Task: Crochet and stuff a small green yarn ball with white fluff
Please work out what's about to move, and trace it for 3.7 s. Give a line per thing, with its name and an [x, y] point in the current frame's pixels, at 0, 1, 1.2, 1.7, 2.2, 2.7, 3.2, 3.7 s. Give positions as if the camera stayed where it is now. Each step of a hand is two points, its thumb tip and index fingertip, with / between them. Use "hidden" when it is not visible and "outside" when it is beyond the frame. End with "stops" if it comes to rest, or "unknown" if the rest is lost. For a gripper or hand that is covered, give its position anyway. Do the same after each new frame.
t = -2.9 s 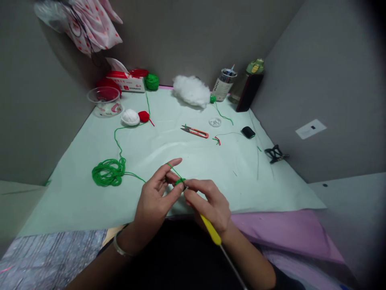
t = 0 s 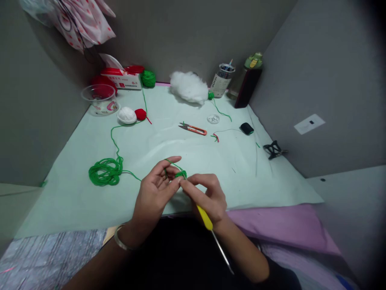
yellow-handled crochet hook: [205, 218] [225, 175] [220, 180] [222, 167] [216, 184] [223, 169] [225, 169] [230, 190]
small green crocheted ball: [181, 176] [182, 185] [183, 184] [176, 191] [186, 192] [185, 187] [181, 188] [178, 184]
loose coil of green yarn: [106, 172] [106, 172] [106, 172] [114, 173] stops
left hand: [184, 177]/[181, 159] [181, 183]/[184, 162] [189, 185]/[185, 158] [181, 188]/[191, 167] [188, 186]/[182, 153] [186, 184]/[178, 153] [186, 185]/[178, 155] [183, 184]/[176, 155]
right hand: [186, 187]/[178, 182] [205, 177]/[199, 179] [199, 179]/[192, 179] [208, 169]/[202, 174] [194, 185]/[188, 183] [205, 171]/[199, 175] [206, 176]/[198, 179] [200, 188]/[189, 187]

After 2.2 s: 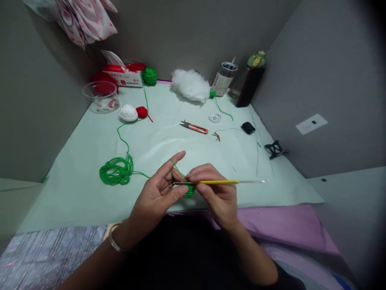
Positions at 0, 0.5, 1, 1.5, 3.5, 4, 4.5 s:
yellow-handled crochet hook: [218, 182] [225, 168] [228, 167] [232, 188] hidden [222, 159] [204, 211]
small green crocheted ball: [188, 190] [187, 185] [183, 186] [180, 181] hidden [180, 168] [185, 168]
right hand: [196, 183]/[190, 180] [207, 169]/[201, 173] [208, 174]/[200, 177] [202, 186]/[192, 185] [238, 86]/[246, 81] [199, 167]/[191, 160] [187, 182]/[180, 168]

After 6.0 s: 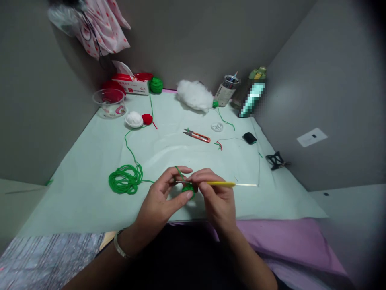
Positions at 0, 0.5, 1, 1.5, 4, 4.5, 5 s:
yellow-handled crochet hook: [220, 184] [252, 152] [204, 155] [193, 160] stops
small green crocheted ball: [189, 190] [192, 209] [154, 130] [196, 128] [212, 142] [198, 148] [195, 149]
loose coil of green yarn: [125, 179] [133, 162] [143, 142] [168, 125] hidden [123, 127] [123, 127]
left hand: [193, 191]/[190, 176] [199, 207]/[198, 199] [150, 118]/[150, 116] [179, 141]/[201, 119] unknown
right hand: [198, 184]/[192, 181] [233, 143]/[226, 140] [214, 144]/[210, 137] [192, 127]/[190, 121] [222, 111]/[199, 122] [203, 121]/[193, 139] [206, 107]/[206, 102]

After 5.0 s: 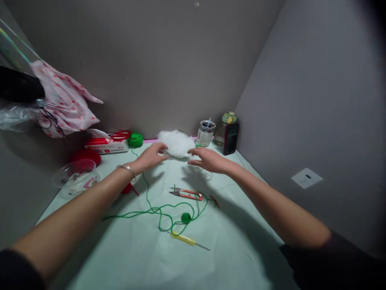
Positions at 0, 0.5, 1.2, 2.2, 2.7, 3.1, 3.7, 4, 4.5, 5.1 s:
small green crocheted ball: [186, 218] [186, 218] [186, 218] [186, 218] [186, 218] [186, 218] [186, 217] [176, 227] [167, 217] [173, 222]
small tuft of white fluff: hidden hidden [124, 153] [163, 157] [135, 179] [165, 228] [143, 249] [158, 230] [150, 226] [157, 232]
large pile of white fluff: [177, 143] [183, 146] [178, 148] [182, 149] [177, 152] stops
left hand: [169, 155]/[168, 150] [172, 148]/[171, 144] [128, 139]/[130, 138] [170, 153]/[169, 152] [140, 164]/[135, 155] [171, 207]/[172, 205] [157, 210]/[148, 234] [173, 228]/[172, 223] [163, 219]/[163, 218] [170, 226]/[172, 225]
right hand: [188, 162]/[187, 154] [169, 156]/[168, 139] [164, 161]/[162, 146] [166, 156]/[164, 152] [159, 162]/[154, 152] [174, 218]/[166, 215] [192, 213]/[181, 216] [178, 221]/[177, 224] [178, 216]/[185, 231] [178, 226]/[172, 201]

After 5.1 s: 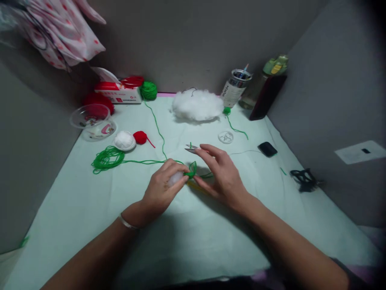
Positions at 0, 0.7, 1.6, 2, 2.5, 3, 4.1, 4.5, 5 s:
small green crocheted ball: [190, 173] [190, 176] [189, 175] [191, 178] [186, 200] [191, 190] hidden hidden hidden
small tuft of white fluff: [175, 178] [174, 176] [177, 177] [182, 187] [177, 174] [181, 173] [186, 182] [189, 183] [185, 183]
left hand: [187, 175]/[190, 175] [188, 175]/[187, 175] [189, 179]/[185, 177] [186, 182]/[186, 186] [173, 155]/[176, 146] [186, 175]/[190, 163] [185, 183]/[189, 176] [190, 183]/[188, 176] [180, 185]/[182, 176]
right hand: [195, 177]/[192, 153] [202, 166]/[206, 165] [194, 180]/[193, 186] [193, 180]/[193, 183] [190, 199]/[192, 203] [195, 187]/[196, 190] [196, 180]/[194, 185] [198, 179]/[195, 184] [195, 185]/[198, 190]

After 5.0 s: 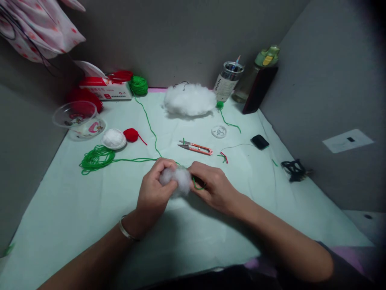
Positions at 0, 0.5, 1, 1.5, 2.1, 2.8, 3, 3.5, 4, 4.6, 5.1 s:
small green crocheted ball: hidden hidden [187, 170] [186, 171] [180, 176] [185, 172] [181, 175] [184, 172] [190, 167] [179, 174] [182, 170]
small tuft of white fluff: [177, 180] [177, 180] [177, 188] [178, 190] [178, 196] [177, 200] [176, 199] [176, 199] [176, 188] [176, 200] [179, 198]
left hand: [172, 182]/[174, 172] [173, 184]/[174, 171] [186, 175]/[183, 171] [183, 177]/[180, 169] [184, 178]/[176, 175] [190, 176]/[182, 173] [187, 175]/[177, 176] [190, 175]/[181, 174] [182, 163]/[183, 167] [183, 176]/[173, 176] [186, 173]/[177, 173]
right hand: [188, 180]/[191, 186] [186, 181]/[190, 184] [189, 180]/[197, 183] [191, 181]/[198, 183] [188, 194]/[189, 190] [189, 178]/[196, 181] [188, 191]/[193, 187] [189, 181]/[194, 183] [188, 172]/[200, 178] [186, 186]/[192, 185] [187, 182]/[195, 183]

